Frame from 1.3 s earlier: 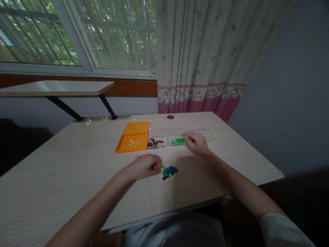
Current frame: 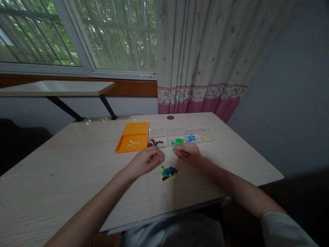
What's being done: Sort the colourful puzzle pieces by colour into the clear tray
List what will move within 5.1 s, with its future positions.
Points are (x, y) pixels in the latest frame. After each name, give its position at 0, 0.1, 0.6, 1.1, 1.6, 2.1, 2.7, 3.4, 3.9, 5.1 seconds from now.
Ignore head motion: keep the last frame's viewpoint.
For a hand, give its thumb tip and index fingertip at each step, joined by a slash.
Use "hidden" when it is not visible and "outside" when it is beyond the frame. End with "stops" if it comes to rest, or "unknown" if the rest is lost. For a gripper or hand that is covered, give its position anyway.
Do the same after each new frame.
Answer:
small blue puzzle piece: (174, 150) (179, 146) (191, 140) hidden hidden hidden hidden hidden hidden hidden
small green puzzle piece: hidden hidden hidden (163, 165) (163, 155) (168, 153) (182, 141) hidden hidden hidden
small green puzzle piece: hidden hidden hidden hidden hidden hidden hidden hidden (165, 159) (183, 142)
left hand: (162, 159)/(162, 161) (161, 161)/(161, 163) (162, 167)/(164, 169) (161, 164)/(164, 164) (164, 151)/(162, 151) (164, 153)/(163, 155) (162, 165)/(165, 166) (161, 162)/(163, 163) (164, 159)/(164, 160) (161, 168)/(162, 170)
right hand: (175, 152)/(173, 152) (179, 147)/(177, 146) (186, 139)/(184, 138) (198, 134)/(196, 134) (168, 158)/(167, 152) (170, 155)/(167, 152) (182, 142)/(179, 140) (181, 141)/(180, 138) (171, 158)/(168, 156) (183, 142)/(181, 140)

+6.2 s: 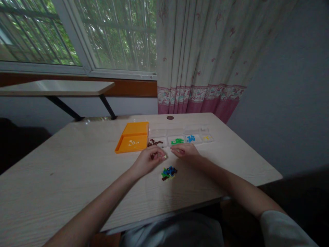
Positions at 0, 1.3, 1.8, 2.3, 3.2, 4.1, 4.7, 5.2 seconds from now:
small white puzzle piece: (166, 156) (161, 148) (160, 147) (134, 140) hidden hidden hidden hidden
small blue puzzle piece: hidden hidden hidden (171, 167) (170, 165) (167, 161) (170, 153) (177, 144)
left hand: (165, 157)/(164, 157) (159, 149)/(159, 149) (158, 149)/(159, 148) (134, 140)/(133, 140) (162, 162)/(164, 164) (166, 162)/(167, 162) (167, 161)/(168, 161) (162, 163)/(168, 163)
right hand: (174, 151)/(171, 148) (172, 165)/(171, 164) (172, 166)/(170, 165) (174, 164)/(171, 165) (174, 165)/(170, 163) (170, 162)/(169, 160) (172, 155)/(171, 152) (178, 146)/(177, 143)

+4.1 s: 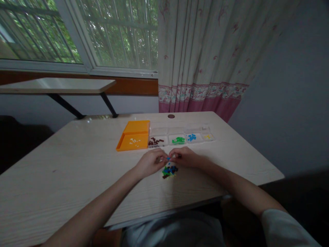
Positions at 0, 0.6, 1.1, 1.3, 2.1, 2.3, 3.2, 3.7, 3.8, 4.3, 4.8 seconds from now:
small blue puzzle piece: (168, 159) (171, 152) (178, 143) (179, 142) (195, 135) hidden hidden hidden hidden hidden hidden
small blue puzzle piece: hidden hidden hidden hidden (163, 161) (163, 161) (168, 159) (178, 146) (181, 143) (191, 136) hidden
left hand: (167, 161)/(168, 160) (168, 159)/(169, 160) (163, 161)/(169, 161) (163, 160)/(166, 160) (160, 160)/(162, 161) (161, 161)/(163, 161) (166, 159)/(167, 159) (162, 164)/(164, 165) (162, 165)/(165, 167) (163, 166)/(166, 168) (166, 156)/(167, 157)
right hand: (171, 160)/(170, 158) (173, 153)/(172, 150) (179, 145)/(178, 142) (180, 144)/(178, 142) (196, 135)/(195, 133) (184, 144)/(181, 144) (170, 160)/(169, 158) (178, 146)/(178, 146) (181, 144)/(180, 144) (187, 137)/(186, 136) (185, 140)/(183, 139)

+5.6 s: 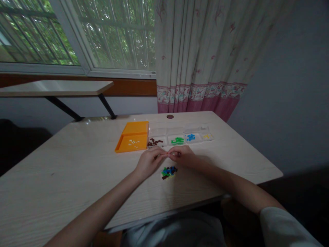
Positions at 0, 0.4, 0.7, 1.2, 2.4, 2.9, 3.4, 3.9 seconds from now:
small yellow puzzle piece: (169, 155) (168, 154) (169, 155) (177, 151) hidden (207, 135) hidden hidden
pile of mixed colourful puzzle pieces: (169, 172) (169, 172) (169, 172) (169, 172) (166, 166) stops
small green puzzle piece: hidden hidden hidden hidden hidden hidden (163, 162) (166, 155)
left hand: (167, 156)/(167, 157) (168, 155)/(167, 156) (168, 155)/(167, 155) (168, 157)/(167, 156) (167, 159)/(168, 160) (161, 158)/(160, 161) (160, 162)/(163, 163) (163, 155)/(164, 156)
right hand: (170, 156)/(169, 156) (170, 156)/(169, 156) (170, 156)/(169, 155) (174, 151)/(174, 151) (184, 140)/(184, 140) (209, 135)/(210, 136) (185, 146)/(184, 146) (170, 157)/(169, 155)

